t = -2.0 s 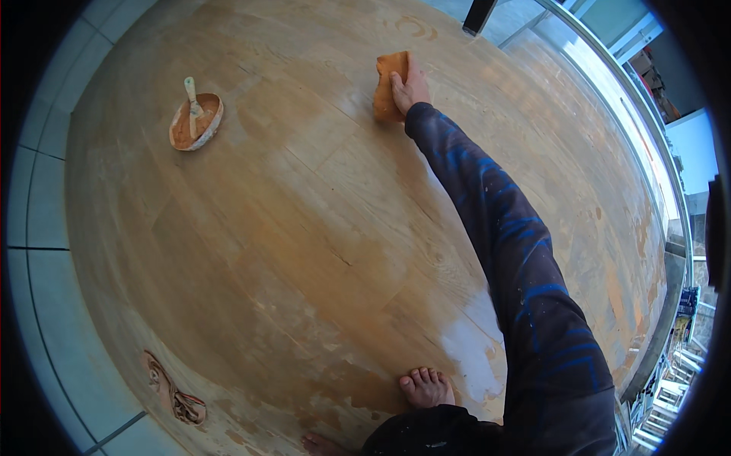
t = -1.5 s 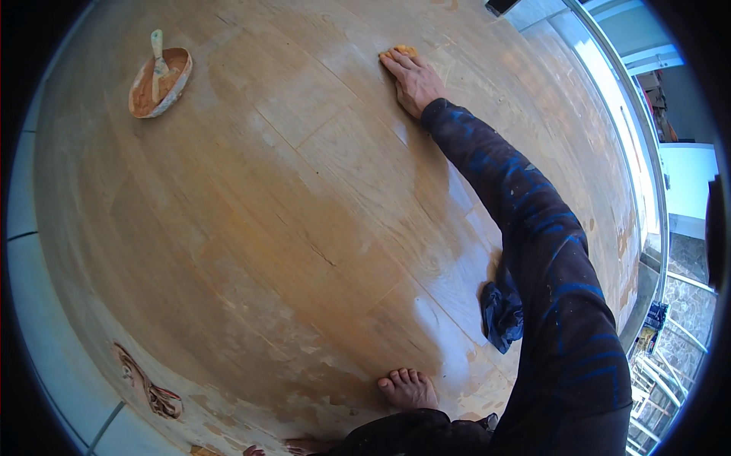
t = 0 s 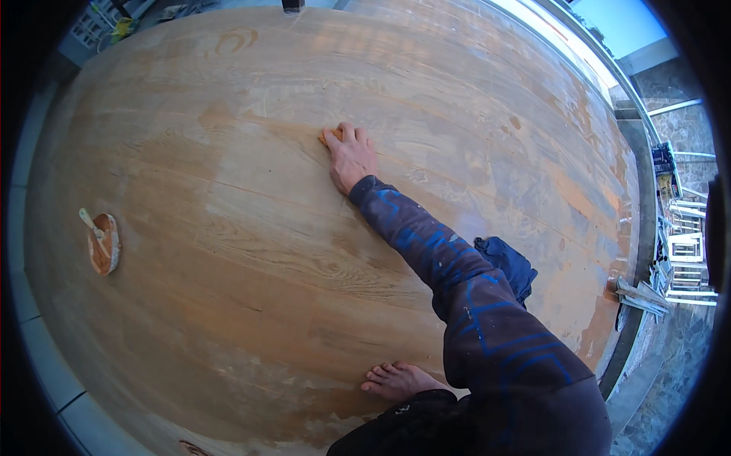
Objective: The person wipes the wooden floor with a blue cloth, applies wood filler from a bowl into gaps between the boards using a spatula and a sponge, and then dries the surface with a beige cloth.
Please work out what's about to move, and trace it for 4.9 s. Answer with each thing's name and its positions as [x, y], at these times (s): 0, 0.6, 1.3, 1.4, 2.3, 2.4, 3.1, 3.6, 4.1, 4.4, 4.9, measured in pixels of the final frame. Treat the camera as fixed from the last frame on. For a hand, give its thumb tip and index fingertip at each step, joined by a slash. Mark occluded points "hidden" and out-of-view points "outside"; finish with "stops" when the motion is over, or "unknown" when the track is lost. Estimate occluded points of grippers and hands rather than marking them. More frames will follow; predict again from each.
orange sponge: [332, 136] [545, 229] [401, 211] [437, 232] [396, 192] [397, 199] [231, 118] [412, 148] [505, 184] [243, 84] [348, 90]
left hand: outside [252, 451]/[248, 445] outside outside [227, 442]/[221, 434] [238, 406]/[233, 396] [270, 228]/[251, 213] [262, 227]/[240, 211] [270, 227]/[244, 211] [280, 226]/[254, 208] [271, 229]/[248, 210]
right hand: [334, 151]/[326, 131] [543, 230]/[553, 218] [398, 223]/[387, 224] [434, 247]/[425, 249] [396, 205]/[395, 180] [399, 213]/[398, 186] [207, 125]/[204, 108] [415, 172]/[412, 140] [499, 195]/[509, 173] [230, 95]/[229, 79] [347, 104]/[344, 84]

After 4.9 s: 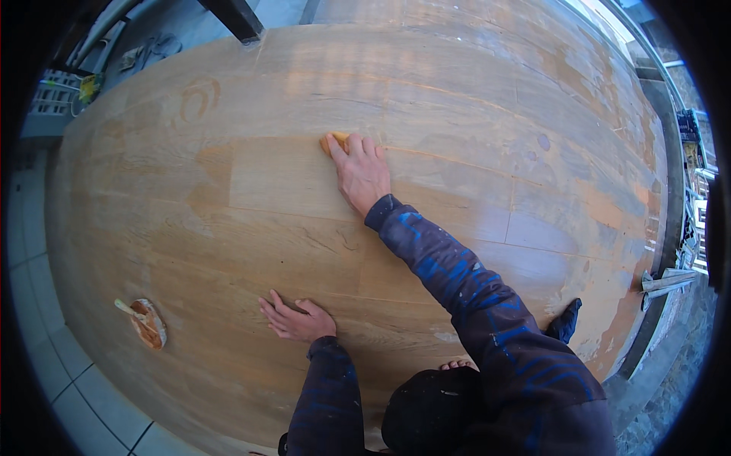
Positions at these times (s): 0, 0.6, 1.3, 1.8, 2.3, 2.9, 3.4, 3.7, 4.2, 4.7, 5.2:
orange sponge: [339, 144] [393, 148] [416, 155] [526, 196] [247, 136] [342, 114] [562, 179] [581, 213] [284, 101] [484, 106] [504, 110]
left hand: [296, 302]/[271, 291] [301, 302]/[273, 291] [296, 300]/[270, 290] [301, 300]/[273, 291] [301, 306]/[273, 295] [291, 307]/[267, 295] [285, 307]/[261, 297] [291, 305]/[265, 294] [296, 307]/[271, 295] [293, 308]/[267, 296] [280, 246]/[257, 237]
right hand: [343, 162]/[333, 137] [413, 165]/[397, 144] [445, 165]/[421, 157] [537, 177]/[531, 158] [212, 152]/[216, 135] [329, 148]/[322, 120] [560, 200]/[564, 177] [577, 223]/[590, 203] [270, 128]/[264, 108] [488, 126]/[483, 101] [504, 118]/[511, 95]

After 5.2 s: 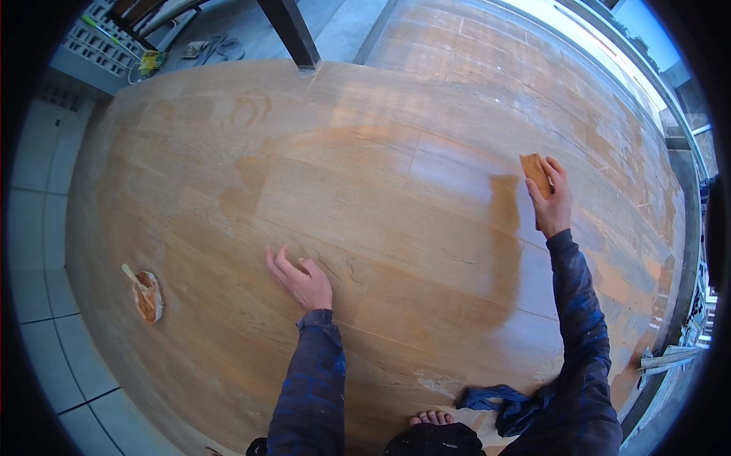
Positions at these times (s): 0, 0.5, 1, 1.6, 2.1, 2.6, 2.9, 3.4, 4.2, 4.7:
orange sponge: [536, 176] [319, 87] [361, 41] [349, 55] [310, 89] [352, 63] [288, 95] [451, 119] [580, 228] [525, 231]
left hand: [301, 261]/[282, 247] [332, 239]/[305, 222] [336, 242]/[309, 225] [334, 242]/[308, 230] [335, 248]/[309, 233] [342, 240]/[315, 223] [332, 239]/[306, 224] [311, 233]/[289, 221] [298, 215]/[277, 207] [314, 256]/[311, 242]
right hand: [534, 183]/[545, 161] [332, 87]/[318, 83] [368, 52]/[356, 46] [355, 70]/[348, 66] [327, 96]/[311, 88] [354, 76]/[346, 65] [296, 112]/[291, 96] [453, 138]/[456, 117] [576, 246]/[583, 227] [518, 248]/[523, 227]

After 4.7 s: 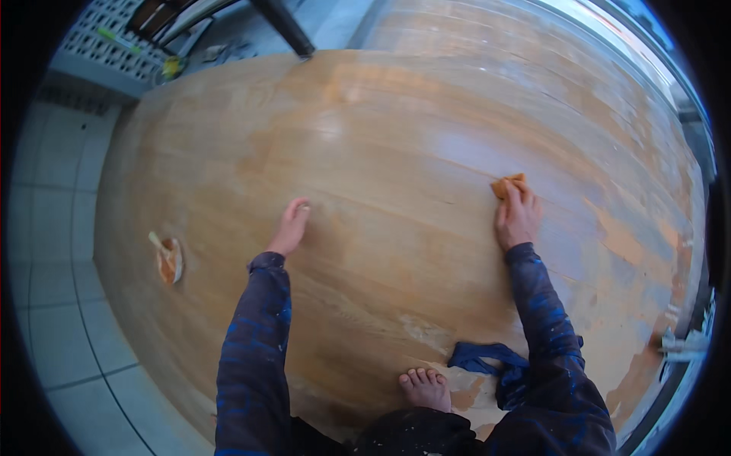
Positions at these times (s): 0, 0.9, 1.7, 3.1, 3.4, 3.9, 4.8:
orange sponge: [508, 186] [366, 349] hidden [523, 338] [633, 328] [588, 287] [587, 311]
bowl of wood filler: [169, 261] [169, 261] [171, 267] [402, 281] [528, 255] [563, 257] [563, 257]
green-handled spatula: [161, 247] [161, 247] [161, 247] [473, 330] [633, 311] [598, 251] [580, 256]
left hand: [303, 214]/[303, 205] [249, 392]/[248, 390] [188, 279]/[185, 282] [378, 312]/[373, 311] [491, 286]/[489, 283] [525, 289]/[537, 268] [540, 301]/[543, 291]
right hand: [503, 204]/[505, 181] [383, 360]/[359, 340] [441, 366]/[447, 362] [483, 337]/[490, 322] [627, 305]/[633, 297] [609, 257]/[607, 249] [605, 289]/[596, 278]

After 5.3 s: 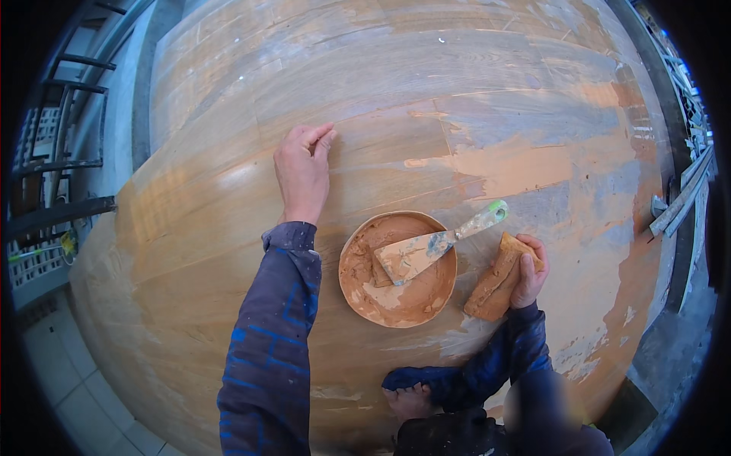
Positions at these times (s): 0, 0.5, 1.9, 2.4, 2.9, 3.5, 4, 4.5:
orange sponge: [500, 278] [500, 280] [299, 95] [371, 111] [338, 90] [562, 131] [384, 165] [392, 160]
bowl of wood filler: [397, 269] [397, 269] [397, 269] [397, 269] [397, 269] [407, 267] [342, 344] [326, 357]
green-handled spatula: [434, 245] [434, 245] [434, 245] [434, 245] [434, 245] [444, 241] [374, 324] [352, 336]
left hand: [329, 139]/[330, 130] [326, 146]/[334, 113] [275, 215]/[266, 177] [241, 362]/[220, 341] [327, 366]/[312, 348] [392, 297]/[372, 273] [325, 368]/[313, 349] [319, 376]/[306, 358]
right hand: [522, 254]/[516, 239] [524, 258]/[521, 243] [321, 117]/[293, 83] [370, 130]/[361, 121] [324, 114]/[338, 83] [571, 126]/[573, 109] [389, 180]/[380, 168] [411, 157]/[411, 152]

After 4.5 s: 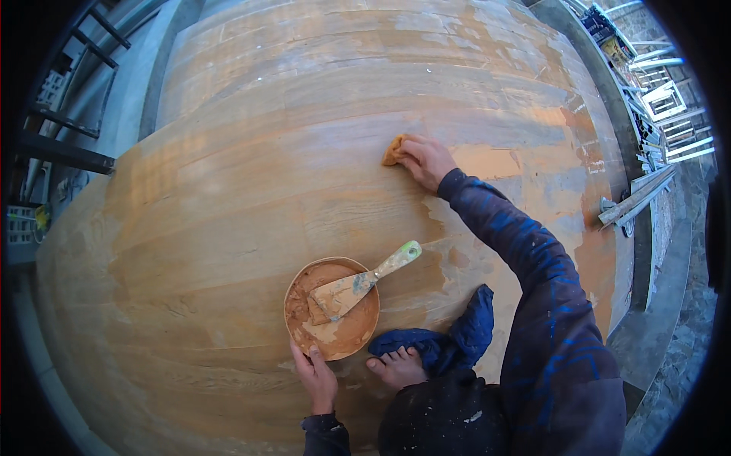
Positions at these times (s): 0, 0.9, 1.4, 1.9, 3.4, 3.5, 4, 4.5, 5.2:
orange sponge: [394, 152] [406, 160] [430, 115] [437, 180] [466, 179] [453, 188] [474, 185] [517, 159] [490, 165]
bowl of wood filler: [331, 309] [335, 304] [342, 298] [334, 303] [294, 268] [303, 262] [307, 243] [318, 240] [326, 237]
green-handled spatula: [360, 284] [363, 278] [369, 274] [363, 279] [316, 233] [326, 226] [333, 210] [343, 209] [352, 206]
left hand: [313, 346]/[299, 328] [317, 342]/[301, 325] [316, 337]/[300, 319] [315, 342]/[300, 324] [287, 311]/[271, 298] [294, 303]/[279, 289] [297, 285]/[279, 275] [302, 281]/[288, 271] [322, 293]/[301, 284]
right hand: [410, 151]/[410, 147] [417, 159]/[416, 157] [431, 119]/[431, 118] [445, 184]/[445, 178] [472, 187]/[476, 183] [457, 196]/[458, 192] [486, 186]/[490, 186] [507, 166]/[511, 167] [490, 169]/[495, 166]

